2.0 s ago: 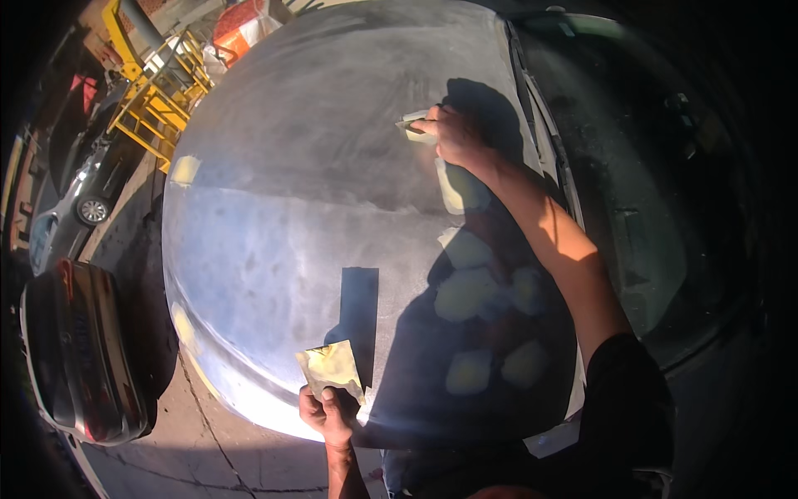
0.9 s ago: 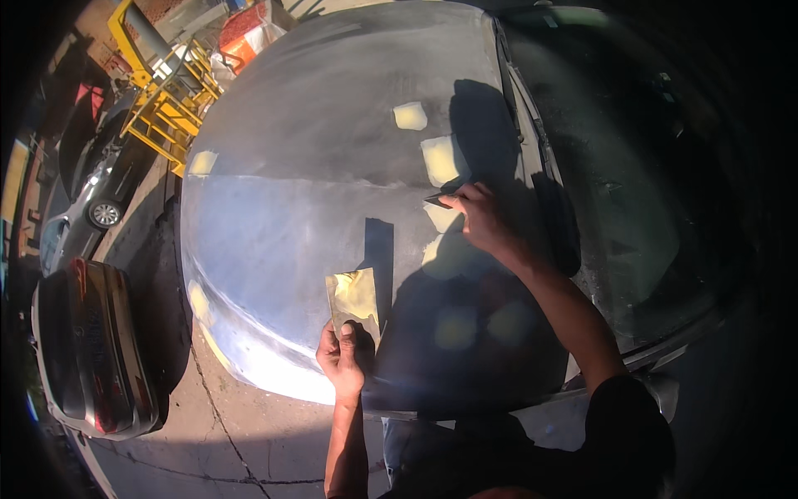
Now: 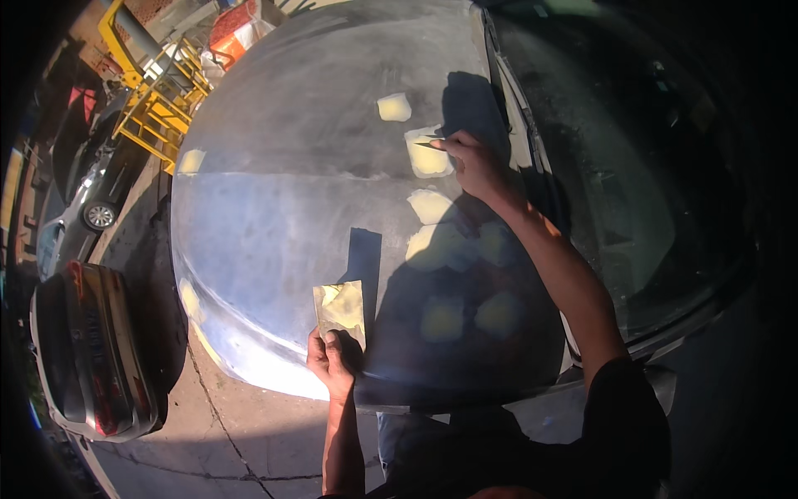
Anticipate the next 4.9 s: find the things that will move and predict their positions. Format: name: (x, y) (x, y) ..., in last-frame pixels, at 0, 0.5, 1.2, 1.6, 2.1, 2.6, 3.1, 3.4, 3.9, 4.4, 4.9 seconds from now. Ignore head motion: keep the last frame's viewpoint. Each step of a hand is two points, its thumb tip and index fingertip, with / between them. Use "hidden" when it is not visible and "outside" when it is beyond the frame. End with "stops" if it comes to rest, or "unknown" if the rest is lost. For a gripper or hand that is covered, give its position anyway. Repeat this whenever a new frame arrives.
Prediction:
dark putty spreader: (435, 143) (424, 135) (438, 131) (447, 165) (442, 158) (440, 128) (419, 182) (452, 183) (433, 185) (438, 206) (435, 215)
left hand: (328, 334)/(331, 324) (328, 339)/(333, 330) (330, 340)/(334, 332) (330, 340)/(333, 334) (330, 338)/(334, 330) (330, 341)/(334, 332) (329, 338)/(334, 330) (329, 334)/(335, 328) (330, 334)/(335, 326) (334, 333)/(337, 325) (341, 332)/(347, 322)
right hand: (461, 157)/(435, 144) (441, 147)/(418, 138) (456, 143)/(435, 132) (473, 171)/(449, 157) (461, 171)/(442, 157) (457, 140)/(438, 127) (442, 196)/(419, 183) (469, 197)/(448, 182) (448, 209)/(433, 188) (459, 233)/(438, 207) (459, 239)/(439, 214)

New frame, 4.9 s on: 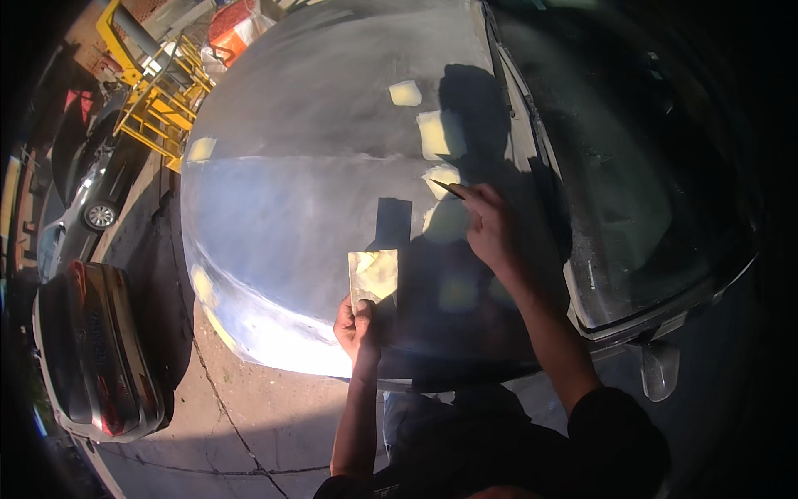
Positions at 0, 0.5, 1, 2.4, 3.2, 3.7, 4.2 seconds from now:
metal palette with yellow body filler: (373, 282) (387, 265) (374, 289) (384, 295) stops
dark putty spreader: (450, 190) (432, 260) (447, 171) (448, 202) (445, 204) (468, 214) (465, 208)
left hand: (362, 303)/(366, 295) (373, 293)/(376, 277) (362, 309)/(363, 297) (369, 312)/(371, 300) stops
right hand: (472, 212)/(454, 188) (439, 282)/(417, 279) (466, 189)/(445, 171) (453, 225)/(440, 199) (453, 227)/(437, 202) (471, 237)/(454, 214) (466, 240)/(466, 209)

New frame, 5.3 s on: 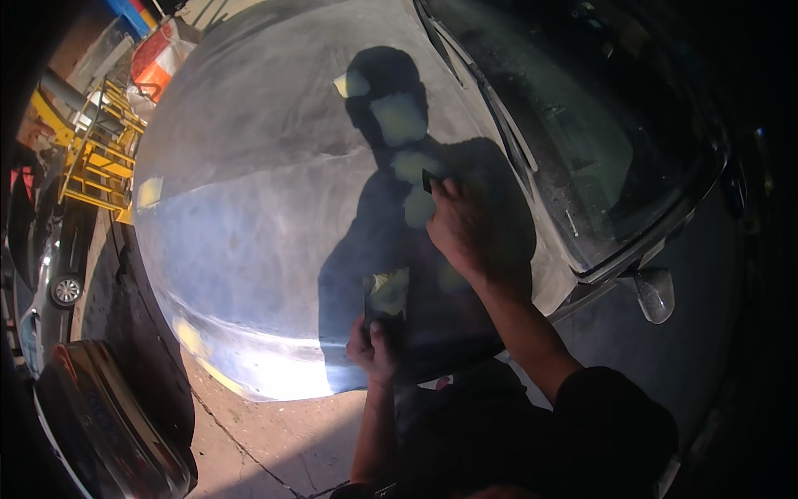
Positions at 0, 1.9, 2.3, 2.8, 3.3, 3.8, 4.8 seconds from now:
metal palette with yellow body filler: (385, 301) (385, 275) (370, 292) (368, 296) (371, 297) stops
dark putty spreader: (433, 181) (412, 230) (425, 159) (414, 162) (420, 160) (426, 141) (437, 151)
left hand: (373, 323)/(371, 307) (372, 300)/(372, 283) (358, 314)/(357, 301) (360, 317)/(357, 305) stops
right hand: (439, 207)/(435, 184) (432, 257)/(399, 260) (447, 178)/(423, 163) (436, 168)/(410, 156) (438, 175)/(416, 156) (436, 161)/(425, 140) (449, 165)/(437, 151)

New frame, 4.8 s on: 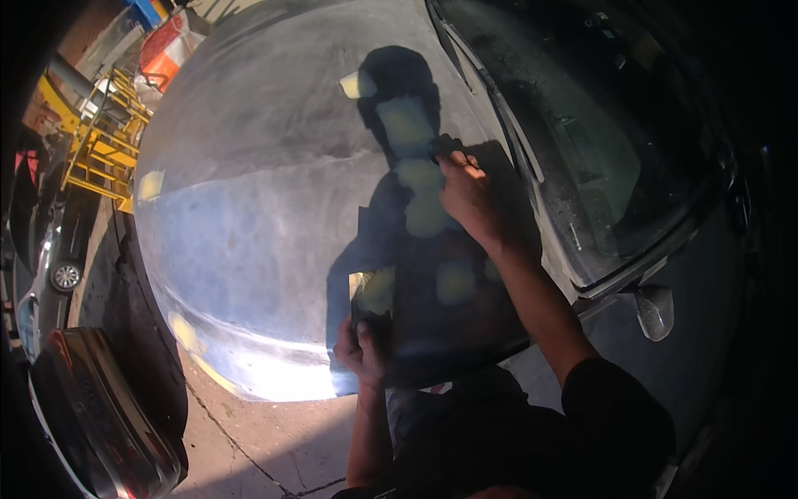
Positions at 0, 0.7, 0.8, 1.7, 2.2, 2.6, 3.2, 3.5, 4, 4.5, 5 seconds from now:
metal palette with yellow body filler: (372, 301) (377, 302) (378, 301) (378, 302) (371, 301) (396, 284) (377, 294) (376, 294) (388, 293) stops
dark putty spreader: (443, 157) (452, 169) (453, 173) (438, 183) (419, 238) (450, 258) (475, 205) (492, 187) (465, 205) (467, 196) (505, 192)
left hand: (362, 324)/(359, 309) (364, 323)/(362, 307) (366, 323)/(363, 307) (364, 324)/(361, 307) (360, 323)/(360, 305) (382, 306)/(383, 289) (368, 312)/(366, 299) (367, 315)/(367, 301) (374, 315)/(376, 301) stops
right hand: (454, 173)/(443, 157) (461, 186)/(458, 170) (453, 189)/(454, 171) (442, 211)/(441, 189) (431, 256)/(417, 232) (467, 272)/(441, 258) (495, 226)/(481, 204) (495, 212)/(493, 188) (474, 224)/(473, 200) (467, 222)/(469, 196) (505, 210)/(501, 189)

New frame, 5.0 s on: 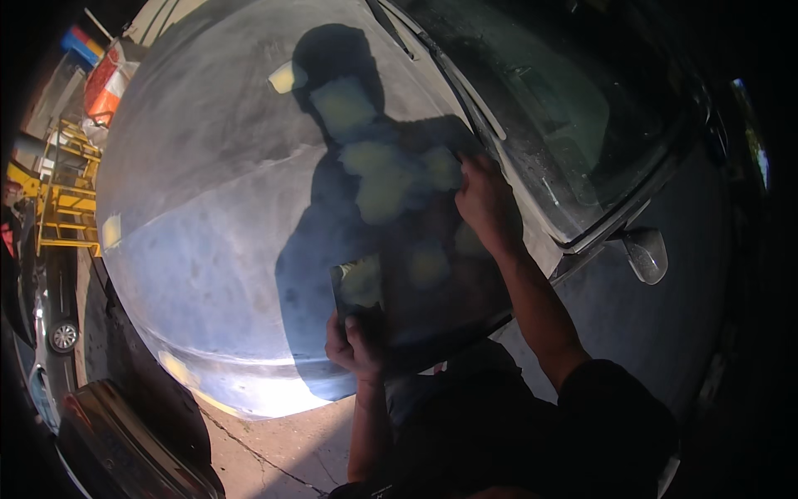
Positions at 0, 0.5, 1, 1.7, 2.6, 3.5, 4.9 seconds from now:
metal palette with yellow body filler: (358, 292) (355, 293) (352, 295) (353, 297) (351, 296) (351, 297) (346, 304)
dark putty spreader: (464, 158) (456, 160) (440, 146) (430, 146) (464, 168) (455, 156) (414, 188)
left hand: (346, 319)/(345, 300) (344, 320)/(344, 301) (341, 321)/(342, 306) (342, 322)/(342, 305) (340, 322)/(342, 307) (341, 323)/(344, 307) (330, 330)/(334, 311)
right hand: (468, 177)/(459, 156) (456, 186)/(454, 162) (448, 169)/(443, 150) (444, 174)/(435, 149) (467, 194)/(466, 169) (461, 181)/(459, 160) (426, 210)/(420, 185)

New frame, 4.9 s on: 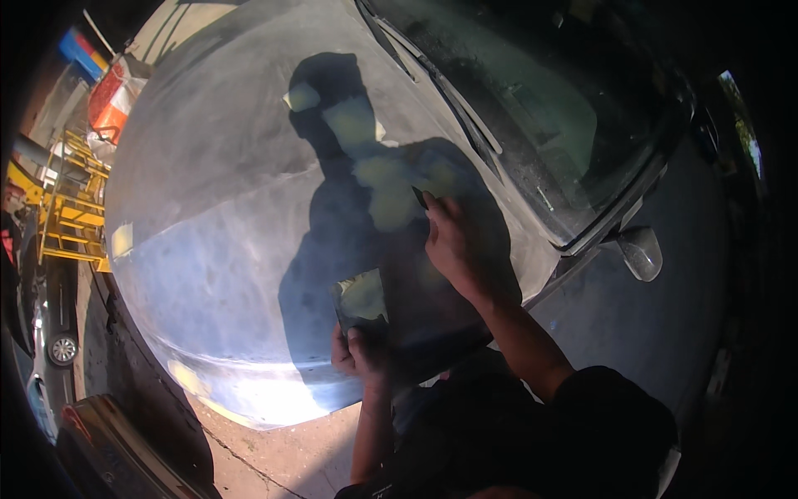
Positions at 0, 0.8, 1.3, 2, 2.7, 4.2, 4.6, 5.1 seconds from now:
metal palette with yellow body filler: (362, 307) (334, 322) (340, 330) (379, 289) (339, 310) (348, 319) stops
dark putty spreader: (423, 198) (387, 241) (463, 184) (416, 254) (439, 188) (410, 179) (384, 232) (426, 207)
left hand: (347, 331)/(350, 314) (320, 346)/(325, 328) (329, 353)/(333, 335) (365, 313)/(367, 297) (327, 331)/(325, 315) (335, 344)/(332, 324) stops
right hand: (434, 219)/(428, 196) (397, 258)/(388, 234) (469, 195)/(465, 179) (455, 264)/(425, 247) (448, 202)/(446, 188) (411, 209)/(408, 185) (398, 250)/(385, 225) (431, 230)/(424, 209)

